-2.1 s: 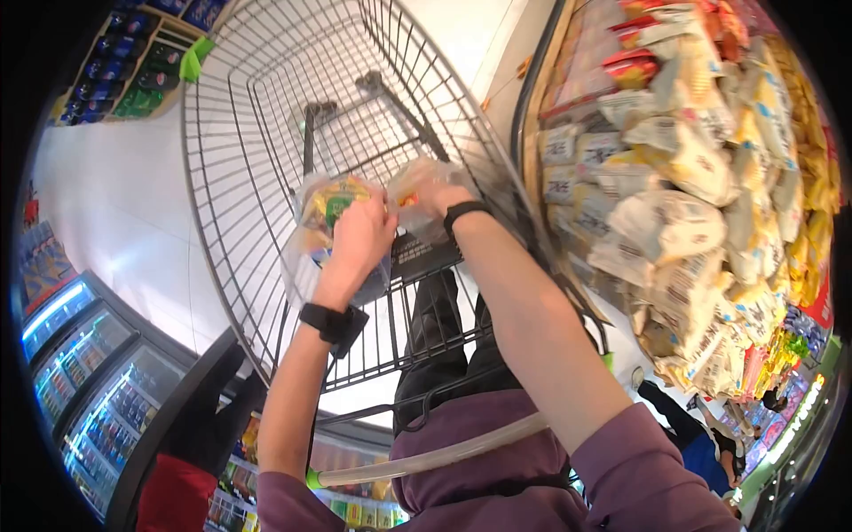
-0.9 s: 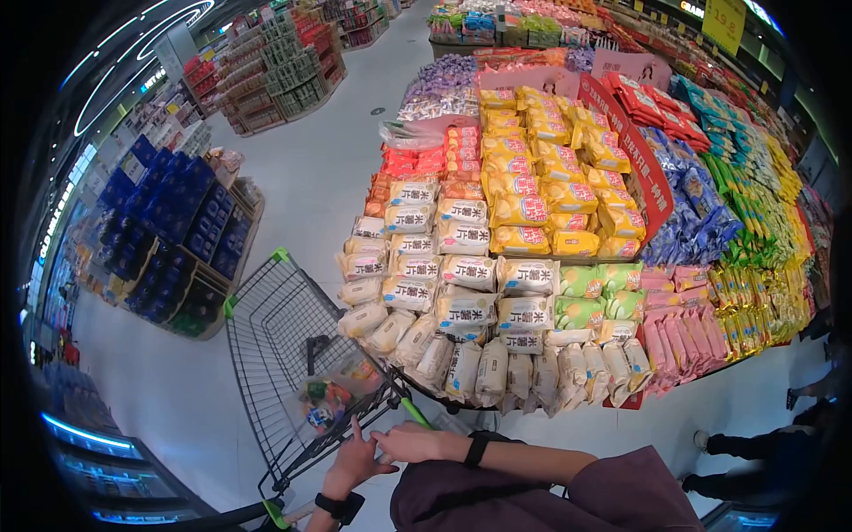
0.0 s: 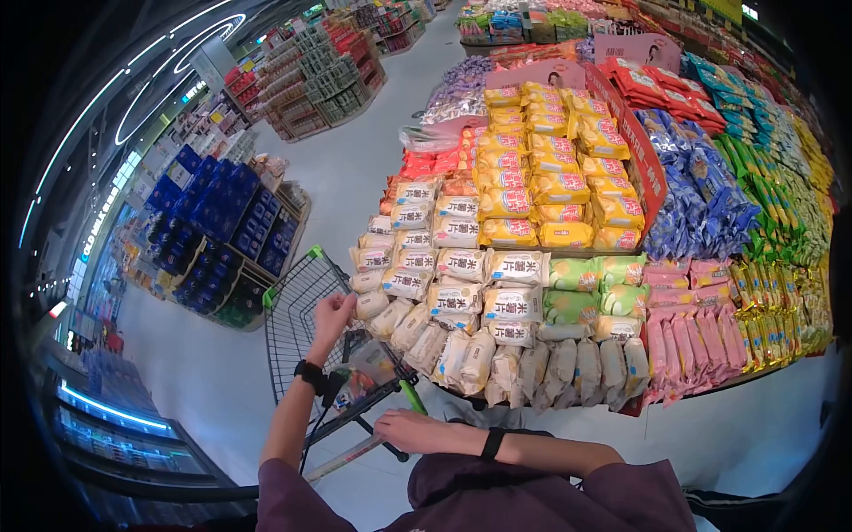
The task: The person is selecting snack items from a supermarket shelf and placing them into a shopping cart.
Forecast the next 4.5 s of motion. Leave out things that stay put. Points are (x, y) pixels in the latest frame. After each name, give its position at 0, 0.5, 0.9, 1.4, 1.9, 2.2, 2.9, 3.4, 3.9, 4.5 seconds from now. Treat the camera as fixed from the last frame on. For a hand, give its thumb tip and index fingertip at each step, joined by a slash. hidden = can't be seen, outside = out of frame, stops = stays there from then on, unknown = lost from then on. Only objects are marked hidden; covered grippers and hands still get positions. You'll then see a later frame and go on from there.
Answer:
left hand: (353, 297)/(351, 309) (361, 293)/(355, 301) (365, 301)/(358, 305) (359, 311)/(357, 315) (349, 287)/(348, 296) (364, 252)/(362, 255) (369, 233)/(371, 232) (360, 241)/(362, 240) (376, 183)/(381, 189) (366, 194)/(371, 198)
right hand: (389, 439)/(383, 435) (414, 408)/(408, 400) (403, 371)/(397, 359) (400, 308)/(388, 298) (383, 300)/(368, 278) (407, 227)/(400, 220) (447, 160)/(441, 154) (439, 187)/(435, 175) (432, 189)/(436, 179) (430, 179)/(435, 170)

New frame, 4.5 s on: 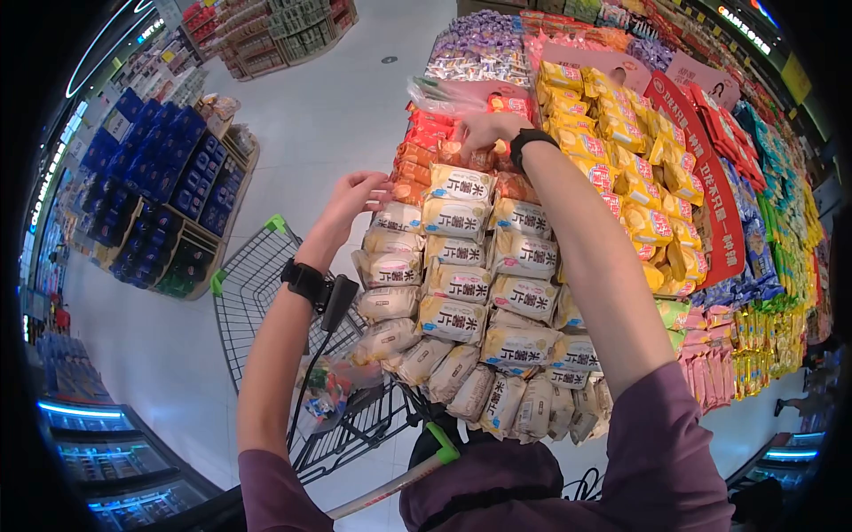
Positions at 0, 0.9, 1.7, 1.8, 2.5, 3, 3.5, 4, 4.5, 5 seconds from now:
orange snack packet: (461, 152) (440, 172) (529, 458) (529, 472) (533, 470) (519, 472) (538, 478) (540, 475) (530, 475) (531, 477)
left hand: (384, 174)/(387, 179) (401, 174)/(413, 170) (546, 485)/(527, 446) (545, 490)/(522, 451) (550, 485)/(526, 463) (522, 485)/(493, 456) (530, 484)/(518, 469) (531, 481)/(524, 466) (523, 484)/(494, 455) (525, 487)/(491, 454)
right hand: (466, 159)/(472, 148) (430, 190)/(417, 151) (527, 435)/(508, 409) (541, 459)/(516, 432) (554, 452)/(539, 432) (540, 480)/(536, 443) (546, 488)/(555, 469) (547, 482)/(558, 465) (542, 489)/(546, 438) (534, 493)/(542, 456)

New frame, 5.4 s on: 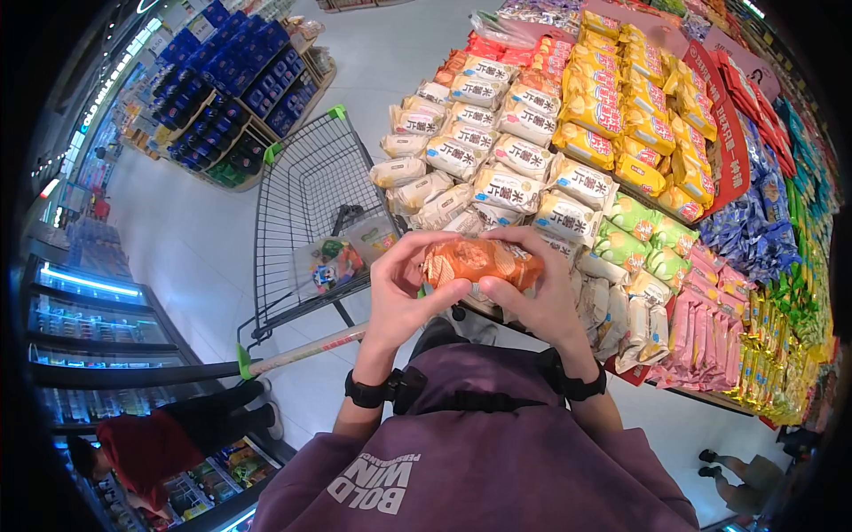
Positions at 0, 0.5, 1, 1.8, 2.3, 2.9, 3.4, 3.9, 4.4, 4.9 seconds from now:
orange snack packet: (479, 265) (458, 253) (412, 210) (362, 224) (365, 229) (355, 204) (390, 194) (388, 195) (378, 208) (370, 217)
left hand: (465, 287)/(452, 235) (442, 266)/(433, 229) (401, 226)/(398, 182) (357, 250)/(343, 202) (359, 253)/(349, 206) (358, 227)/(334, 193) (354, 223)/(364, 186) (378, 230)/(369, 184) (383, 234)/(374, 192) (376, 241)/(366, 200)
right hand: (478, 288)/(490, 240) (454, 277)/(478, 224) (417, 223)/(442, 192) (370, 248)/(372, 203) (360, 256)/(377, 205) (383, 213)/(405, 188) (389, 201)/(417, 167) (385, 212)/(402, 178) (392, 203)/(410, 183) (408, 199)/(415, 197)

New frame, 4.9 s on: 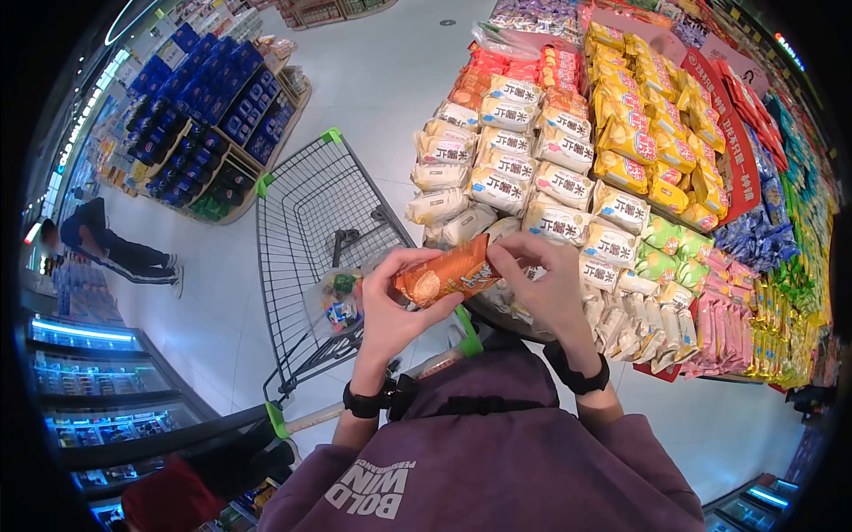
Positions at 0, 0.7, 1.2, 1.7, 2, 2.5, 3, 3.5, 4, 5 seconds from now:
orange snack packet: (447, 274) (449, 276) (460, 264) (473, 256) (473, 260) (466, 259) (468, 243) (531, 248) (563, 271) (514, 379)
left hand: (457, 300)/(439, 255) (459, 298)/(438, 263) (460, 276)/(442, 251) (442, 273)/(427, 242) (463, 290)/(452, 250) (464, 294)/(452, 253) (465, 285)/(447, 244) (531, 299)/(525, 264) (558, 299)/(541, 256) (523, 376)/(514, 359)
right hand: (492, 254)/(493, 248) (499, 255)/(501, 255) (483, 266)/(491, 235) (497, 251)/(499, 222) (492, 245)/(494, 226) (477, 259)/(487, 223) (461, 275)/(472, 232) (551, 258)/(527, 228) (560, 297)/(594, 253) (520, 395)/(513, 351)

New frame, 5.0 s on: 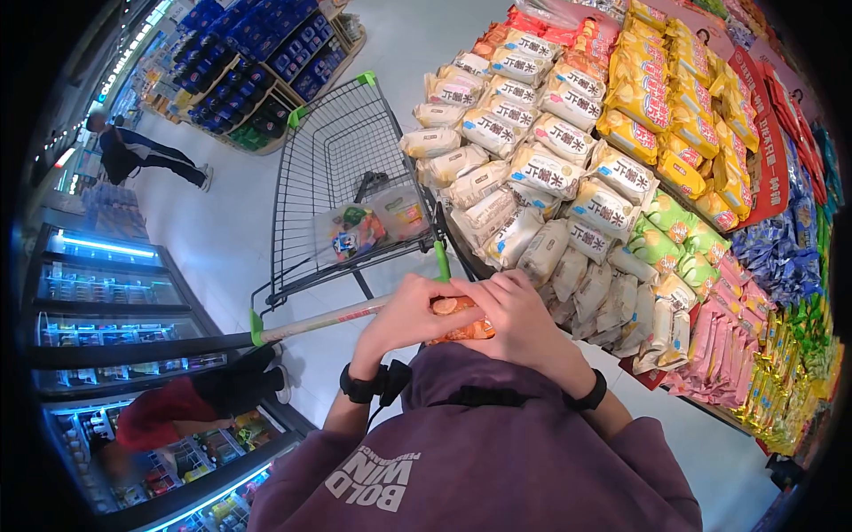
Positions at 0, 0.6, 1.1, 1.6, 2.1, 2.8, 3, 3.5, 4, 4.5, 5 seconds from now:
orange snack packet: (459, 319) (396, 262) (363, 232) (417, 216) (418, 222) (418, 228) stops
smaller clear plastic bag of snacks: (401, 213) (401, 213) (401, 213) (400, 215) (408, 215) (420, 222) stops
left hand: (471, 319)/(468, 300) (396, 258)/(384, 243) (342, 242)/(347, 222) (382, 208)/(383, 205) (376, 220)/(376, 224) (398, 220)/(404, 220) (401, 222)/(402, 223) (401, 221)/(405, 219) (398, 216)/(403, 213) (400, 216)/(409, 208) (398, 220)/(410, 210)
right hand: (462, 339)/(459, 286) (375, 282)/(393, 244) (341, 235)/(361, 221) (390, 210)/(402, 214) (400, 225)/(404, 225) (413, 217)/(418, 220) (410, 221)/(419, 226) (420, 226)/(427, 226) (413, 219)/(424, 220) (416, 217)/(420, 220) (421, 222)/(425, 226)

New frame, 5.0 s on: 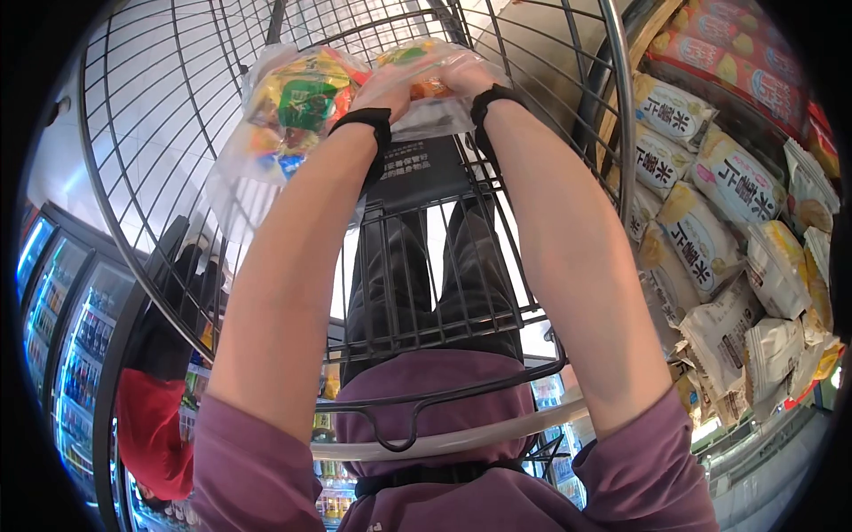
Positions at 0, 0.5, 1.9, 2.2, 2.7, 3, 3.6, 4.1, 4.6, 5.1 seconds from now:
orange snack packet: (427, 88) (427, 85) (594, 291) stops
yellow chip packet: hidden hidden (821, 370) (821, 370) (821, 370) (821, 370) (820, 370) (773, 448) (751, 469) (734, 475)
smaller clear plastic bag of snacks: (430, 81) (434, 82) (583, 290) stops
left hand: (405, 86)/(430, 63) (427, 93)/(410, 90) (496, 301)/(506, 264) (619, 421)/(602, 398) unknown
right hand: (436, 75)/(439, 76) (435, 92)/(435, 81) (508, 406)/(511, 382) (525, 440)/(527, 428) (689, 511)/(693, 516) (779, 450)/(787, 460) unknown

